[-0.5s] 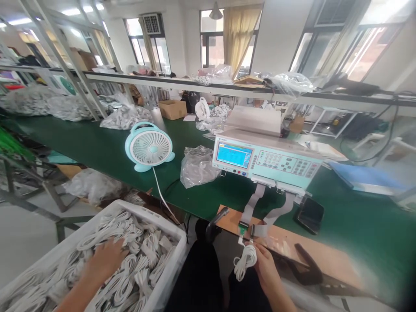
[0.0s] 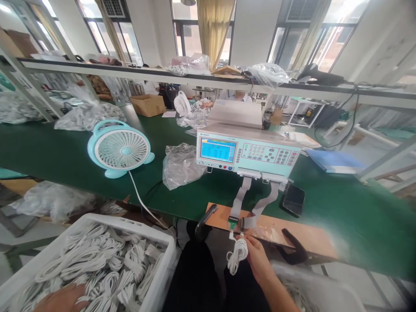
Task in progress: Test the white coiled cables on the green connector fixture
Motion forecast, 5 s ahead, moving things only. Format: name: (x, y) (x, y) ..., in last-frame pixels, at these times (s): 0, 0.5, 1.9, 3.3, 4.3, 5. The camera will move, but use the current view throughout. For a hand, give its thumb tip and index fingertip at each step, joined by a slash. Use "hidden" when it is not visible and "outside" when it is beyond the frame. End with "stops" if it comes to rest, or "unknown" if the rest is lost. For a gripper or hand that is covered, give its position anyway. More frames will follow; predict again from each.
white coiled cable: hidden (131, 278) (232, 289) (239, 258) (242, 257) (239, 254)
right hand: (240, 237)/(238, 239) (242, 235)/(238, 238) (252, 306)/(242, 292) (243, 243)/(242, 250) (243, 237)/(241, 244) (241, 240)/(237, 240)

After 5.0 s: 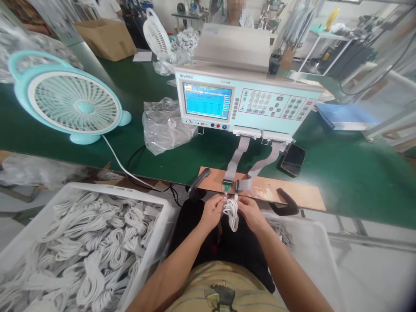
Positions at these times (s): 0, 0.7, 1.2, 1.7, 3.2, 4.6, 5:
white coiled cable: hidden hidden hidden (15, 215) (235, 240) (235, 217) (234, 216)
left hand: (227, 200)/(227, 208) (227, 198)/(230, 203) (94, 209)/(93, 206) (65, 206)/(46, 201) (236, 227)/(239, 216) (228, 209)/(232, 209) (226, 217)/(229, 207)
right hand: (235, 201)/(230, 201) (234, 200)/(231, 199) (234, 198)/(233, 200) (234, 198)/(230, 198) (238, 240)/(235, 236) (237, 202)/(236, 205) (236, 201)/(236, 205)

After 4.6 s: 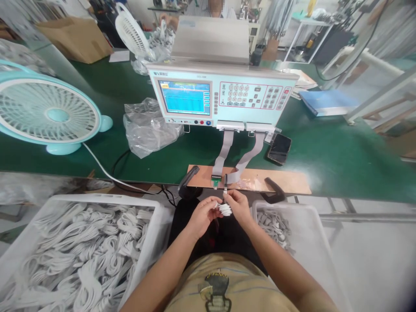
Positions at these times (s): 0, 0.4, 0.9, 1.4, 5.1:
left hand: (217, 203)/(221, 202) (216, 211)/(219, 201) (218, 202)/(218, 202) (215, 200)/(217, 206) outside

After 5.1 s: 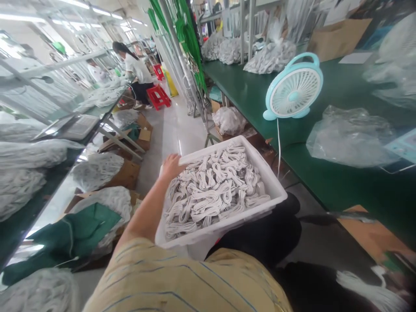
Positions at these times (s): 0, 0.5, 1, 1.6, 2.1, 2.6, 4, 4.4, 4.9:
white coiled cable: hidden (175, 180) (237, 168) (264, 189) (269, 192) (274, 195) (332, 272) (326, 288) (320, 289)
left hand: (189, 168)/(185, 160) (179, 182)/(171, 174) (234, 171)/(234, 165) (272, 192)/(270, 190) (397, 276)/(391, 289) (280, 199)/(282, 198) (338, 265)/(338, 271) (348, 282)/(346, 299) (343, 283)/(346, 294)

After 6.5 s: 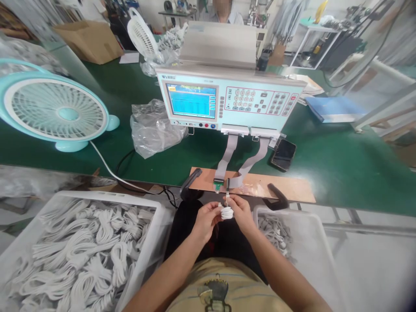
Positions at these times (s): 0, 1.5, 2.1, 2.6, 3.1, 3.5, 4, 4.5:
white coiled cable: (226, 212) (222, 206) (221, 205) (219, 208) (220, 209) (219, 206) hidden hidden
white coiled cable: hidden hidden hidden (121, 240) (130, 250) (207, 230) (212, 244) (223, 223)
left hand: (223, 208)/(221, 206) (217, 195)/(222, 199) (215, 197)/(216, 204) (122, 247)/(131, 238) (130, 215)/(135, 210) (218, 193)/(216, 203) (218, 209)/(217, 209) (222, 215)/(220, 214)
right hand: (228, 199)/(225, 200) (226, 196)/(224, 195) (226, 195)/(222, 195) (226, 196)/(222, 196) (225, 196)/(222, 196) (224, 196)/(222, 200) (255, 231)/(256, 232) (227, 214)/(226, 217)

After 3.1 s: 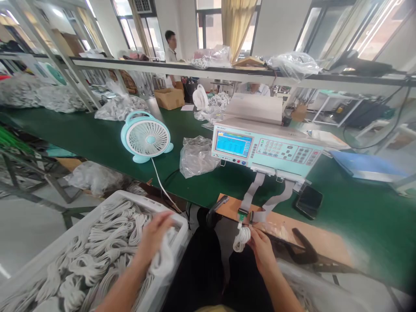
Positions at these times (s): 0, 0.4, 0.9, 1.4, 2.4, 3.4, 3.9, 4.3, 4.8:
white coiled cable: (164, 253) (228, 257) (232, 273) (243, 255) (247, 246) (242, 238) stops
white coiled cable: hidden hidden hidden hidden hidden hidden hidden (141, 215) (227, 250)
left hand: (171, 221)/(174, 218) (243, 222)/(239, 232) (241, 237)/(239, 238) (243, 245)/(242, 244) (242, 232)/(243, 241) (242, 226)/(244, 230) (158, 231)/(165, 222) (143, 218)/(143, 214) (238, 223)/(239, 229)
right hand: (248, 226)/(245, 226) (248, 225)/(245, 230) (278, 276)/(278, 277) (249, 246)/(247, 249) (249, 229)/(249, 235) (248, 228)/(244, 228) (248, 229)/(245, 228) (249, 228)/(245, 228) (250, 225)/(245, 228)

